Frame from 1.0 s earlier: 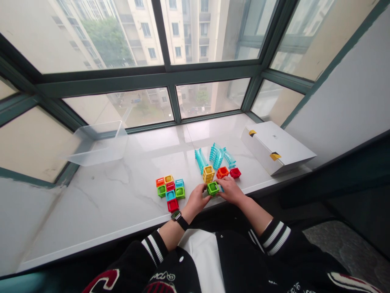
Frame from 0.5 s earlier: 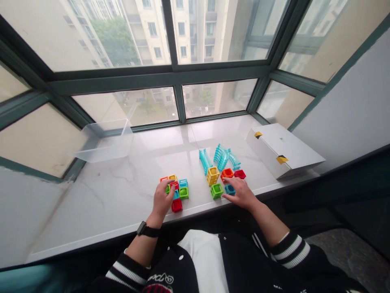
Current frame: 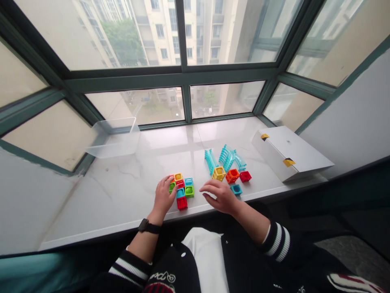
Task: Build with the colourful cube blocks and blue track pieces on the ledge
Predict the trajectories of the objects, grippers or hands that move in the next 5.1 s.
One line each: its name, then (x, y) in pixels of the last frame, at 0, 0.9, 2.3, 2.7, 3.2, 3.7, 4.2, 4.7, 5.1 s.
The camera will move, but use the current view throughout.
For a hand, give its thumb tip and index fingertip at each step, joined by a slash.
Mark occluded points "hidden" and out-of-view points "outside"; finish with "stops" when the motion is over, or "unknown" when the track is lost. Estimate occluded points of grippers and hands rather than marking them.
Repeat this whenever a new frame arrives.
red cube block: (182, 203) (185, 204) (195, 188) (200, 182) (194, 185) (199, 188) (206, 185) (245, 176) (257, 176)
left hand: (176, 185)/(174, 179) (189, 184)/(186, 177) (187, 186)/(188, 178) (185, 181)/(188, 176) (194, 190)/(189, 177) (200, 193)/(197, 184) (201, 191)/(198, 181) (191, 184)/(191, 178) (192, 185)/(191, 178)
right hand: (204, 194)/(199, 192) (188, 211)/(188, 207) (198, 194)/(199, 184) (204, 190)/(204, 177) (200, 194)/(198, 182) (197, 197)/(197, 179) (202, 193)/(205, 175) (238, 181)/(246, 168) (250, 180)/(257, 170)

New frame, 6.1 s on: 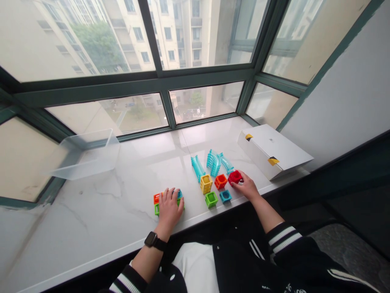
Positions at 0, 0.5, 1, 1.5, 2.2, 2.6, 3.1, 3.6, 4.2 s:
right hand: (233, 182)/(235, 170) (233, 183)/(235, 171) (233, 183)/(235, 171) (232, 182)/(235, 171) (233, 182)/(237, 169) (232, 178)/(231, 169) (225, 181)/(221, 179) stops

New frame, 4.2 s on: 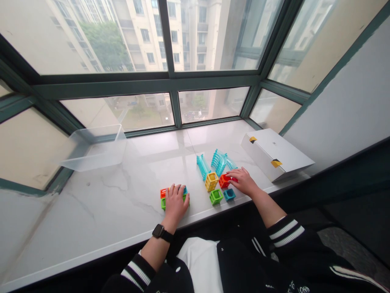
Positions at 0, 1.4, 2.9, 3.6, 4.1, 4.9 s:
blue cube block: hidden (176, 210) (180, 208) (189, 199) (188, 200) (191, 197)
left hand: (186, 194)/(186, 186) (167, 191)/(168, 185) (181, 193)/(179, 186) (186, 205)/(183, 189) (185, 201)/(185, 190) (179, 193)/(189, 188)
right hand: (230, 180)/(226, 178) (187, 210)/(183, 205) (189, 210)/(187, 209) (198, 198)/(196, 196) (198, 199)/(190, 194) (194, 203)/(190, 185)

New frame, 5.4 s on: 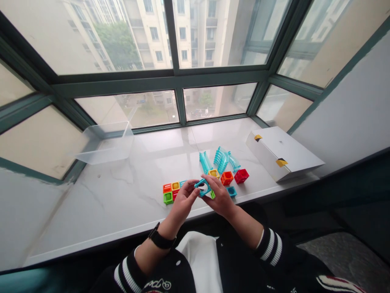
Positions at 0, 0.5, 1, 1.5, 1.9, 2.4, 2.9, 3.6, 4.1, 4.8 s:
blue cube block: (203, 187) (239, 185) (235, 188) stops
left hand: (198, 189)/(198, 182) (220, 194)/(226, 192) (235, 207)/(239, 205) (234, 202)/(237, 204) (234, 203)/(236, 204) (234, 203)/(237, 204) (233, 203)/(236, 205) (231, 205)/(234, 205) (204, 206)/(212, 201) (160, 186)/(164, 182)
right hand: (202, 193)/(203, 175) (235, 191)/(240, 176) (232, 194)/(235, 181) (229, 195)/(232, 183) stops

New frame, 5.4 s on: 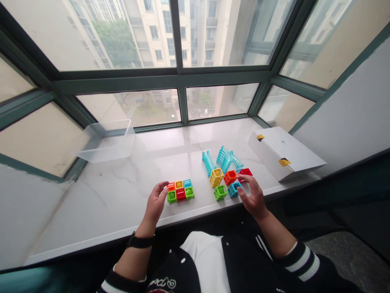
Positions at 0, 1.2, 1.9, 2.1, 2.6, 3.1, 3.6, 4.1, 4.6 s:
green cube block: hidden (189, 194) (196, 186) (198, 186) (193, 186) (191, 187) (200, 190) (216, 188) (238, 181)
left hand: (168, 188)/(168, 183) (187, 185)/(187, 183) (186, 185)/(187, 183) (185, 184)/(187, 179) (195, 194)/(192, 178) (192, 191)/(187, 182) (200, 197)/(195, 183) (207, 200)/(203, 184) (218, 199)/(216, 186)
right hand: (240, 187)/(238, 177) (194, 206)/(191, 198) (205, 192)/(202, 187) (204, 192)/(203, 186) (202, 197)/(196, 189) (200, 196)/(201, 178) (204, 195)/(204, 178) (217, 194)/(212, 181) (236, 189)/(233, 177)

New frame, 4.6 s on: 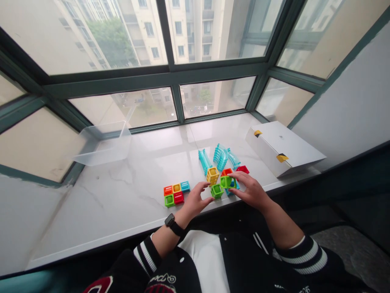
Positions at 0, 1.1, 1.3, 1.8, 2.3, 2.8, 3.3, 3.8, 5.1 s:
green cube block: (227, 182) (218, 186) (218, 186) (218, 186) (217, 187) (217, 188) (212, 192) stops
multicoloured cluster of joined cubes: (176, 193) (176, 193) (176, 193) (176, 193) (176, 193) (176, 193) (178, 192) (181, 193) (184, 196)
left hand: (214, 198)/(211, 185) (216, 197)/(215, 185) (216, 197)/(215, 186) (216, 197)/(215, 186) (216, 197)/(216, 187) (211, 195)/(209, 185) (174, 188)/(175, 183) (177, 190)/(177, 186) (181, 191)/(184, 184)
right hand: (231, 188)/(228, 176) (222, 191)/(215, 182) (222, 191)/(215, 182) (221, 191)/(215, 181) (221, 190)/(215, 182) (221, 191)/(215, 182) (222, 192)/(217, 179) (201, 194)/(193, 192) (191, 209)/(188, 200)

